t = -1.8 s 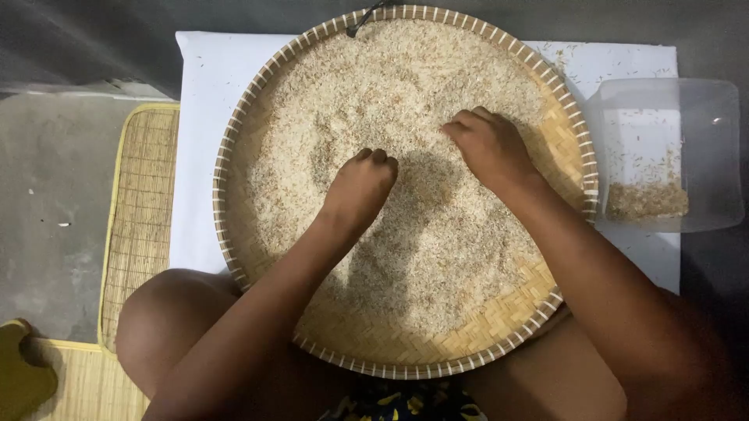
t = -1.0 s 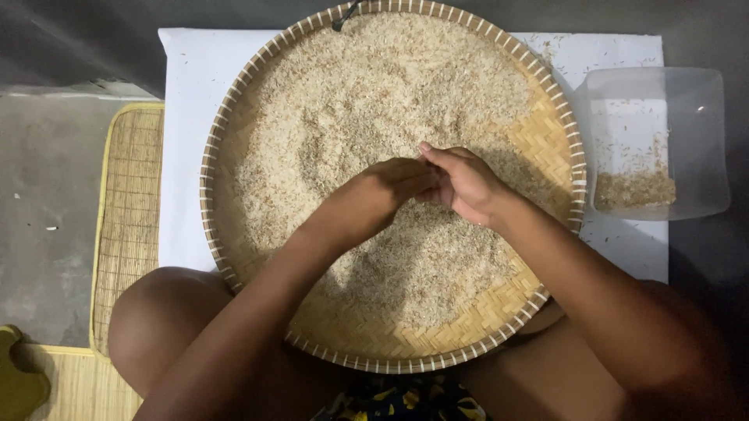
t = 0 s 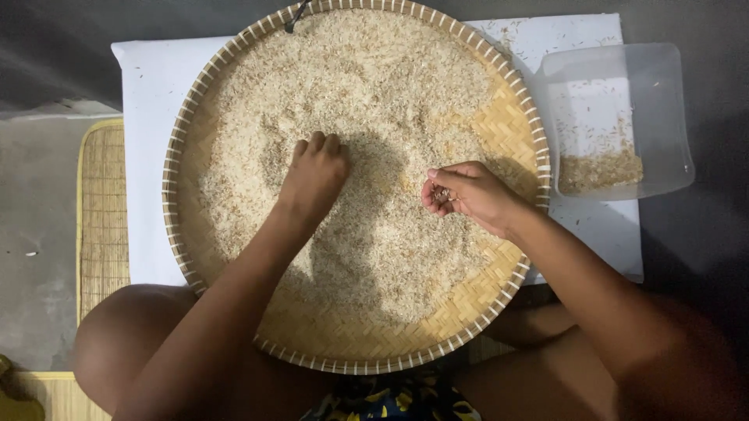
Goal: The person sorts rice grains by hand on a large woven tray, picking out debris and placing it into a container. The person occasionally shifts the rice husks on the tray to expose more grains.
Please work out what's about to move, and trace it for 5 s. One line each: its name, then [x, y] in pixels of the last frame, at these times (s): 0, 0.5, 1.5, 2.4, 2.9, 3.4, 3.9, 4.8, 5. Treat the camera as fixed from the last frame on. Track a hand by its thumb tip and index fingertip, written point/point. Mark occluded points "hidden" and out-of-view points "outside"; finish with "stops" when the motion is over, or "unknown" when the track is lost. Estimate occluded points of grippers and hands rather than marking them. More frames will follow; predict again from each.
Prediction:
left hand: [329, 165]/[336, 164] [416, 219]/[428, 209] [336, 164]/[338, 170] [432, 234]/[446, 221] [390, 206]/[393, 201] [390, 207]/[389, 209] [387, 206]/[389, 209] [387, 215]/[396, 205] [390, 215]/[396, 205]
right hand: [431, 170]/[426, 192] [432, 187]/[415, 203] [646, 106]/[621, 96] [423, 197]/[417, 221] [613, 91]/[611, 133] [495, 190]/[497, 151] [512, 163]/[511, 166] [528, 181]/[517, 181] [516, 199]/[499, 198]

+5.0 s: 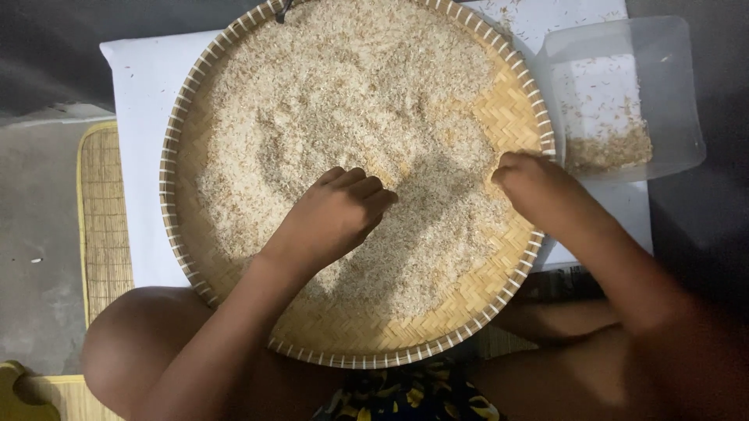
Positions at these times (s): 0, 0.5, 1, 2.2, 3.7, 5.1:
left hand: [388, 208]/[393, 198] [349, 192]/[379, 184] [269, 173]/[322, 159] [303, 169]/[319, 148] [383, 130]/[378, 133] [397, 153]/[401, 152]
right hand: [516, 187]/[499, 186] [582, 125]/[579, 121] [489, 126]/[478, 103] [375, 243]/[363, 214] [446, 150]/[448, 160] [430, 126]/[411, 155]

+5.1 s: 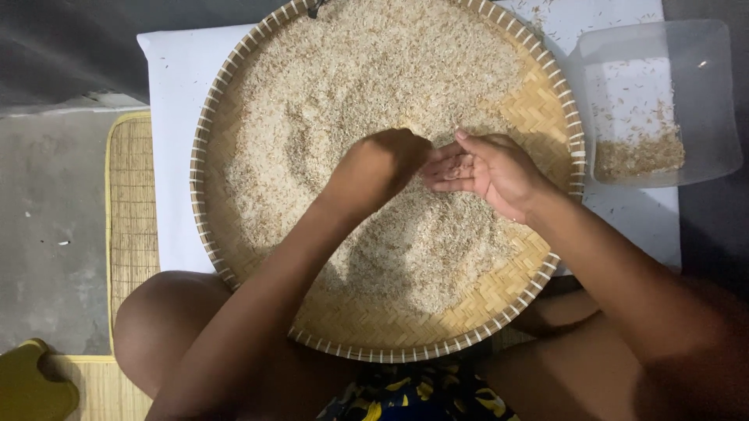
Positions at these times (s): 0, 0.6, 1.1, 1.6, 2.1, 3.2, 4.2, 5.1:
left hand: [423, 154]/[426, 152] [384, 153]/[389, 148] [384, 156]/[389, 155] [390, 145]/[386, 142] [417, 182]/[418, 179] [436, 246]/[437, 250] [458, 258]/[463, 255] [475, 264]/[480, 260]
right hand: [458, 128]/[436, 157] [668, 71]/[665, 63] [480, 154]/[476, 151] [446, 172]/[446, 166] [428, 163]/[410, 189] [480, 182]/[468, 196] [562, 148]/[592, 175] [454, 228]/[446, 266]

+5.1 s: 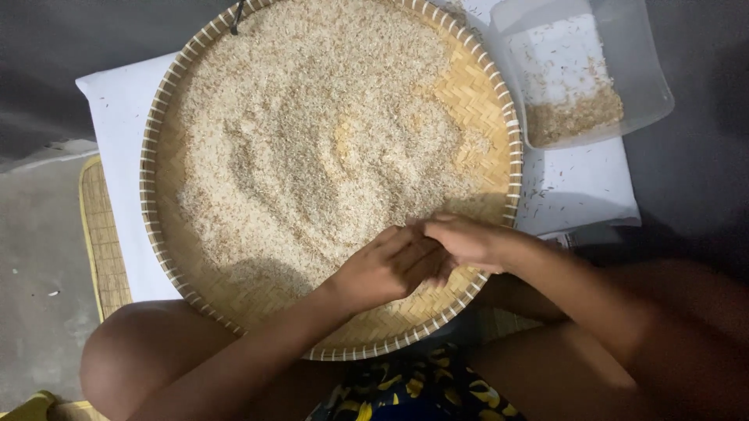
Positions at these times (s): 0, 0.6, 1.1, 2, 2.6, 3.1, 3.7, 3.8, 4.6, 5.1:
left hand: [433, 253]/[436, 247] [327, 182]/[341, 180] [297, 207]/[305, 199] [293, 197]/[303, 202] [295, 212]/[307, 216] [335, 221]/[335, 216] [306, 239]/[295, 239] [300, 236]/[293, 242] [366, 259]/[385, 238] [236, 152]/[237, 157]
right hand: [410, 220]/[409, 258] [553, 135]/[541, 50] [430, 197]/[431, 194] [405, 200]/[416, 209] [384, 201]/[390, 212] [359, 199]/[356, 223] [376, 216]/[380, 245] [374, 217]/[379, 245] [394, 203]/[386, 223] [550, 75]/[566, 1]

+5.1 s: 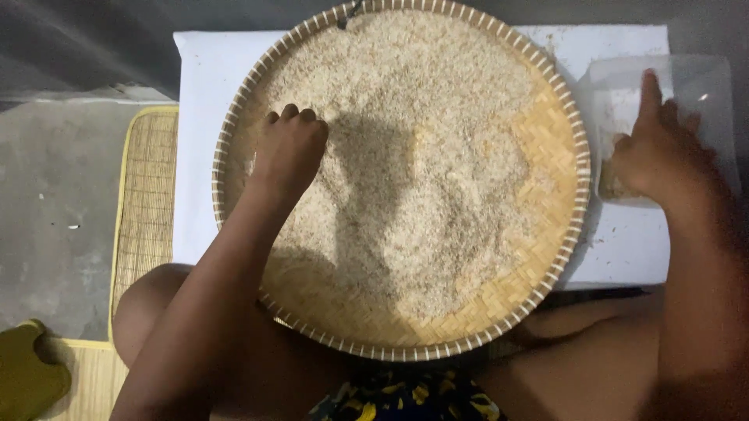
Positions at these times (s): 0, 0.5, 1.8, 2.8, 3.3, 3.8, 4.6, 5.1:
pile of rice grains: [389, 161] [389, 161] [389, 161] [389, 161] [386, 177] [381, 177] [388, 180] [396, 184]
left hand: [311, 139]/[310, 144] [365, 154]/[365, 163] [402, 250]/[409, 220] [305, 151]/[309, 112] [306, 142]/[311, 108] [313, 146]/[316, 113] stops
right hand: [626, 138]/[657, 76] [492, 149]/[482, 161] [524, 138]/[522, 126] [574, 143]/[573, 128] [360, 124]/[357, 130] [433, 211]/[414, 193] [383, 169]/[362, 154] [467, 155]/[452, 140]

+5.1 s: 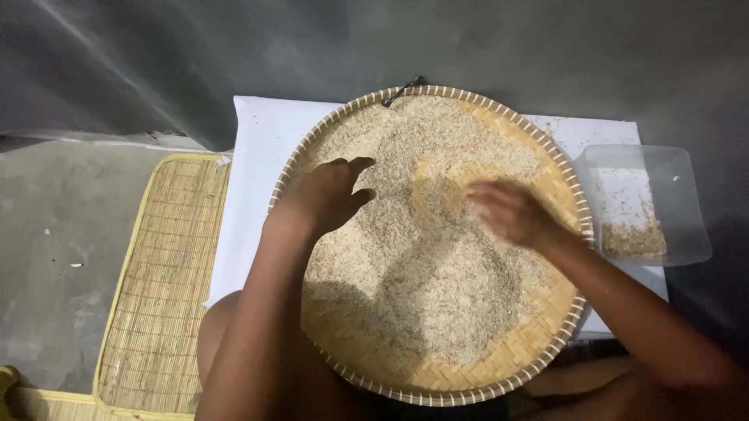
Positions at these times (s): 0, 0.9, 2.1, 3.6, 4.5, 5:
left hand: [366, 196]/[368, 167] [423, 241]/[496, 175] [373, 186]/[381, 187] [399, 216]/[402, 202] [398, 219]/[397, 221] [587, 252]/[617, 237]
right hand: [481, 210]/[468, 196] [410, 244]/[393, 222] [417, 203]/[420, 200] [498, 229]/[492, 222] [530, 207]/[533, 211] [673, 243]/[652, 233]

